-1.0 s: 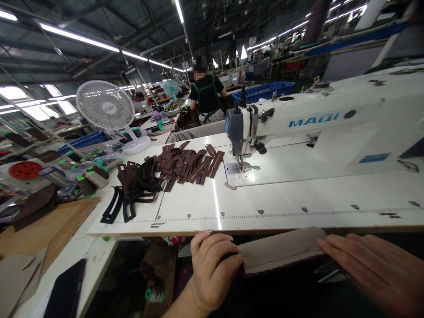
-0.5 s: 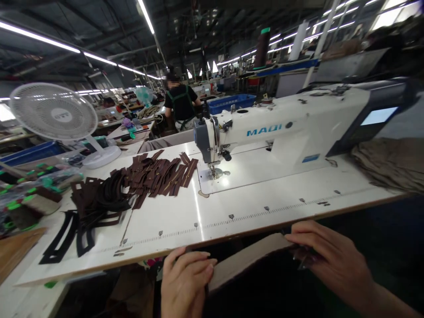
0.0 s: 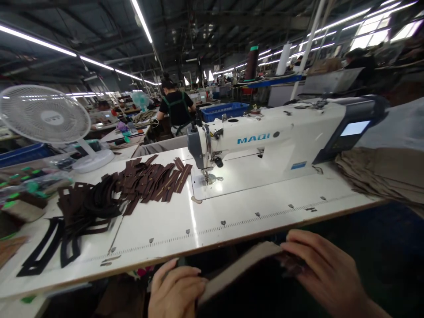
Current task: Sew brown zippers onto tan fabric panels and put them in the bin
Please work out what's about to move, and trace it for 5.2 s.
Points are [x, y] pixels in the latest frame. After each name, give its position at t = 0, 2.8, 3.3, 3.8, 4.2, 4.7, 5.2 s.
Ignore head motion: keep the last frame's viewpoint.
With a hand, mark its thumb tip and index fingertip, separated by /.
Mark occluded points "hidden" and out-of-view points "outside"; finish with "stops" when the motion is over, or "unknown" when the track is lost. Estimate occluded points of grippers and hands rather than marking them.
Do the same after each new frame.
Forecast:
tan fabric panel: hidden [413, 157] [405, 153] [296, 217] [248, 204] [243, 195] [245, 196]
thread snips: [290, 264] [410, 177] outside [287, 168] [253, 206] [253, 228] [289, 222]
right hand: [290, 254]/[283, 251] [399, 177]/[390, 174] outside/[418, 160] [274, 169]/[264, 165] [243, 208]/[237, 199] [260, 219]/[244, 217] [277, 215]/[274, 218]

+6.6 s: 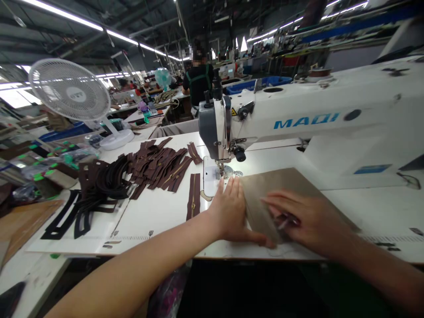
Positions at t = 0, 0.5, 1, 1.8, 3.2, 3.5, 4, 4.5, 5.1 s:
tan fabric panel: [291, 199] [280, 209] [268, 206] [270, 196] [274, 201] [275, 208] [275, 207] [276, 208] [272, 200]
brown zipper: [193, 199] [190, 204] [201, 244] [230, 209] [236, 213] stops
thread snips: [286, 220] [265, 223] [247, 209] [250, 212] [254, 216] [256, 216] [255, 216] [256, 217] [253, 219]
left hand: [273, 250]/[245, 185] [202, 240]/[199, 186] [192, 244]/[203, 234] [227, 196]/[230, 197] [234, 213]/[234, 191] [239, 232]/[236, 192] [239, 237]/[236, 191] [241, 238]/[236, 191] [241, 240]/[235, 190]
right hand: [277, 215]/[259, 206] [257, 215]/[241, 195] [242, 200]/[229, 189] [243, 198]/[229, 191] [248, 205]/[230, 189] [248, 205]/[232, 192] [249, 206]/[234, 193] [248, 206]/[233, 194] [239, 217]/[228, 191]

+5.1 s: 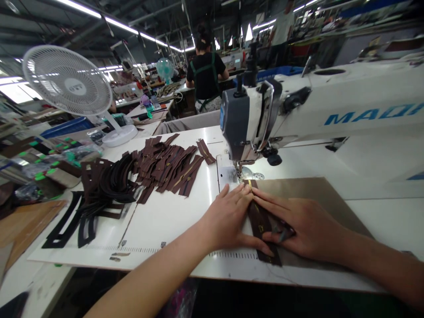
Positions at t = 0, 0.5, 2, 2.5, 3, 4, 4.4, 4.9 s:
tan fabric panel: [311, 212] [298, 198] hidden hidden [291, 198] [312, 215] [311, 215] [308, 202]
brown zipper: [263, 224] [257, 217] hidden hidden [247, 200] [257, 221] [257, 223] [257, 218]
brown slotted zipper trim: hidden hidden [115, 196] [97, 174] [144, 203] [216, 247] [225, 221] [261, 206]
thread snips: [286, 233] hidden hidden hidden hidden [278, 229] stops
left hand: [272, 258]/[259, 195] [267, 248]/[256, 198] [122, 196]/[121, 201] [81, 161]/[108, 180] [217, 188]/[221, 185] [205, 260]/[220, 230] [218, 218]/[226, 215] [251, 194]/[252, 192]

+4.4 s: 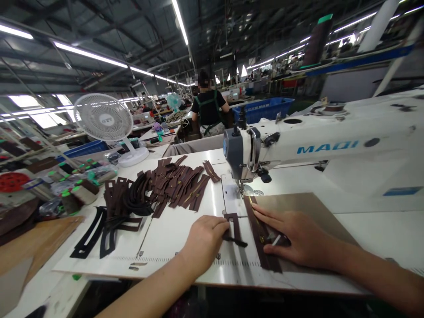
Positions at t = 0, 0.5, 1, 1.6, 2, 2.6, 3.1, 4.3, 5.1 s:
tan fabric panel: [305, 225] [300, 213] [297, 204] [296, 210] [297, 210] [291, 204] [286, 200] [288, 204] [288, 204]
brown zipper: [261, 234] [259, 228] [259, 221] [253, 213] [253, 214] [253, 220] [252, 218] [255, 218] [250, 209]
brown slotted zipper trim: [232, 230] [262, 217] [260, 212] [255, 209] [255, 212] [253, 209] [252, 208] stops
thread snips: [278, 239] [278, 239] [278, 231] hidden hidden [269, 228] [268, 224] [269, 220] [280, 247]
left hand: [226, 227]/[233, 225] [253, 207]/[254, 205] [254, 204]/[254, 204] [247, 208]/[254, 202] [244, 208]/[252, 204] [246, 201]/[249, 202] [247, 203]/[250, 200] [245, 205]/[247, 204] [245, 212]/[250, 207]
right hand: [266, 243]/[252, 211] [264, 244]/[247, 212] [265, 236]/[257, 199] [265, 217]/[250, 209] [266, 218]/[251, 208] [264, 231]/[244, 204] [261, 226]/[241, 198] [262, 221]/[243, 198] [288, 242]/[253, 221]

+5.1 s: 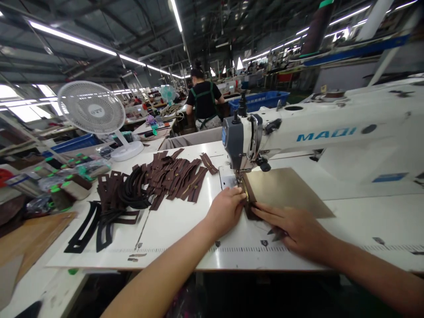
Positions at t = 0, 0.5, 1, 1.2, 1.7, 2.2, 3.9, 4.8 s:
tan fabric panel: [285, 193] [286, 195] [287, 192] [283, 184] [278, 179] [278, 180] [276, 175] [278, 178]
brown zipper: [248, 199] [248, 199] [247, 197] [245, 191] [243, 187] [243, 186] [244, 182] [246, 188]
brown slotted zipper trim: [250, 194] [251, 196] [250, 194] [249, 189] stops
thread snips: [277, 233] [276, 241] [274, 239] [272, 227] [266, 214] [265, 213] hidden [264, 208]
left hand: [242, 202]/[248, 197] [244, 207]/[249, 203] [243, 204]/[247, 202] [242, 197]/[246, 195] [240, 194]/[244, 189] [242, 195]/[243, 193] [246, 196]/[248, 189] [243, 197]/[247, 196]
right hand: [284, 228]/[251, 210] [286, 235]/[252, 217] [286, 236]/[252, 215] [280, 224]/[247, 206] [274, 213]/[245, 197] [272, 212]/[243, 197] unknown

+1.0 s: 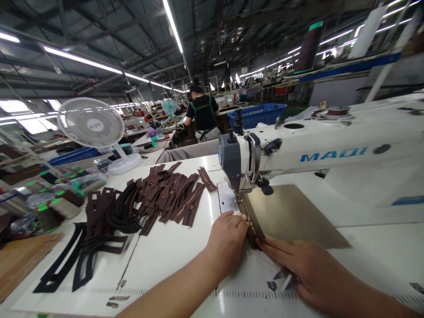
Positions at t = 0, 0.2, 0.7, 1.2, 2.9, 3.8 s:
tan fabric panel: [295, 217] [290, 208] [283, 201] [284, 203] [281, 196] [284, 200]
brown zipper: [249, 221] [247, 213] [244, 208] [244, 207] [246, 203] [248, 210]
brown slotted zipper trim: [253, 217] [251, 212] [248, 206] [249, 206] [250, 204] [251, 208]
thread snips: [285, 279] [281, 262] [273, 244] [272, 243] hidden [270, 236]
left hand: [245, 230]/[250, 228] [243, 221]/[248, 219] [241, 216]/[245, 211] [244, 218]/[245, 215] [248, 220]/[250, 211] [245, 221]/[250, 221]
right hand: [299, 275]/[256, 245] [290, 258]/[250, 232] [282, 242]/[248, 221] [280, 241]/[245, 221] unknown

